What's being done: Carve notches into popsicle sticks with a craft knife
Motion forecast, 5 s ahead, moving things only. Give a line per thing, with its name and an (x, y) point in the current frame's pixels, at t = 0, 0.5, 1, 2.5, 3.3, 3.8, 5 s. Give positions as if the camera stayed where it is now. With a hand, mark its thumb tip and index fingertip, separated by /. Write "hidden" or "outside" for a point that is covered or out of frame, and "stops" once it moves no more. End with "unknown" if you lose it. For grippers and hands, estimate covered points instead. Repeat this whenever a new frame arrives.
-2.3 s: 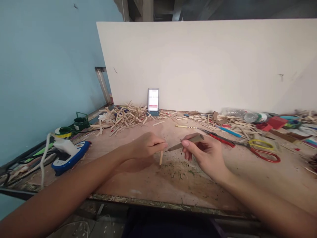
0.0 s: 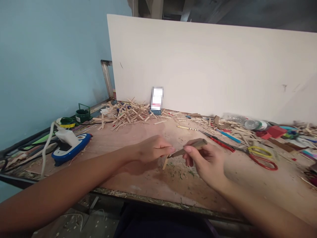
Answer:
craft knife with brown wrapped handle: (187, 149) (187, 149) (187, 148) (183, 152) (181, 154) (183, 151) (205, 141)
wooden popsicle stick: (166, 161) (166, 161) (166, 161) (167, 162) (167, 162) (166, 163) (176, 149)
left hand: (178, 150)/(158, 154) (177, 150)/(158, 153) (178, 150)/(159, 153) (176, 151)/(161, 156) (177, 151)/(161, 155) (176, 150)/(161, 156) (175, 152)/(170, 158)
right hand: (182, 146)/(186, 158) (182, 147)/(185, 158) (183, 147)/(186, 158) (180, 148)/(185, 161) (172, 154)/(180, 163) (179, 149)/(184, 160) (207, 130)/(205, 147)

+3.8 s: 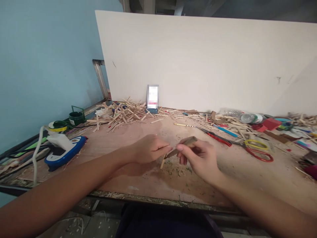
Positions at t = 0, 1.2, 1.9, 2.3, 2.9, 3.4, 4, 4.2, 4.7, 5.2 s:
craft knife with brown wrapped handle: (179, 148) (201, 137) (185, 141) (184, 143) (185, 145) (183, 148) (183, 146) (183, 145) (184, 150) (185, 147)
wooden popsicle stick: (163, 161) (173, 146) (165, 150) (167, 155) stops
left hand: (173, 147)/(157, 154) (172, 149)/(168, 155) (170, 154)/(164, 154) (175, 148)/(165, 154) (175, 152)/(160, 160) (174, 151)/(161, 158) (175, 148)/(169, 155) (175, 148)/(162, 158) stops
right hand: (175, 146)/(181, 157) (203, 126)/(202, 142) (179, 136)/(186, 150) (180, 136)/(184, 152) (178, 146)/(182, 156) (175, 150)/(179, 157) (177, 141)/(183, 157) (175, 142)/(182, 158) (182, 146)/(184, 158) (182, 145)/(184, 158)

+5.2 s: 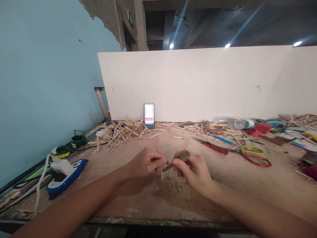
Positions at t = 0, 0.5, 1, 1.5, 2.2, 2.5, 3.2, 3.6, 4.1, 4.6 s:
right hand: (172, 158)/(178, 172) (174, 156)/(179, 171) (168, 161)/(177, 175) (177, 153)/(179, 169) (172, 157)/(178, 173) (173, 155)/(179, 171) stops

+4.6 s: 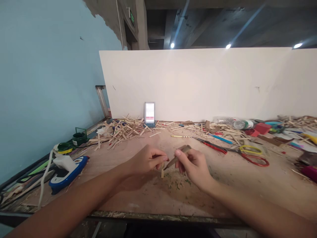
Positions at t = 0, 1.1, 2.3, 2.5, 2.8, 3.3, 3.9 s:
craft knife with brown wrapped handle: (177, 157) (174, 157) (172, 162) (179, 157) (175, 164) (180, 157) (175, 156)
right hand: (173, 151)/(177, 168) (170, 151)/(175, 167) (167, 155)/(175, 169) (173, 147)/(182, 164) (164, 158)/(179, 170) (176, 150)/(181, 165) (167, 156)/(177, 169)

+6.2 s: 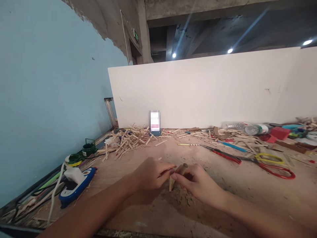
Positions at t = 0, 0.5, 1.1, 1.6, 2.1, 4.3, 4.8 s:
craft knife with brown wrapped handle: (179, 174) (184, 170) (185, 169) (184, 169) (190, 170) hidden hidden
wooden popsicle stick: (171, 182) (171, 182) (171, 182) (171, 183) (170, 183) (156, 147) (158, 148)
left hand: (171, 172)/(171, 176) (173, 170)/(173, 175) (173, 170)/(174, 175) (173, 170)/(174, 176) (171, 170)/(172, 176) (154, 139)/(153, 140) (156, 140)/(155, 141)
right hand: (169, 173)/(185, 187) (176, 166)/(189, 186) (177, 163)/(186, 183) stops

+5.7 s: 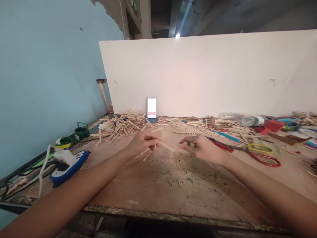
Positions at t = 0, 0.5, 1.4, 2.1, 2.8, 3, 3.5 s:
craft knife with brown wrapped handle: (191, 145) (192, 154) (183, 152) (182, 164) stops
wooden popsicle stick: (166, 146) (172, 158) (173, 174) (165, 160) (159, 149) stops
wooden popsicle stick: hidden hidden hidden (154, 128) (159, 132) (162, 134) (163, 135)
left hand: (161, 140)/(159, 142) (166, 152)/(167, 151) (167, 170)/(165, 174) (155, 131)/(152, 134) (160, 136)/(158, 138) (162, 138)/(159, 142) (164, 141)/(159, 145)
right hand: (177, 146)/(180, 148) (174, 154)/(179, 162) (175, 154)/(179, 157) (151, 159)/(150, 153) (164, 145)/(166, 145) (166, 143)/(169, 148) (166, 144)/(169, 150)

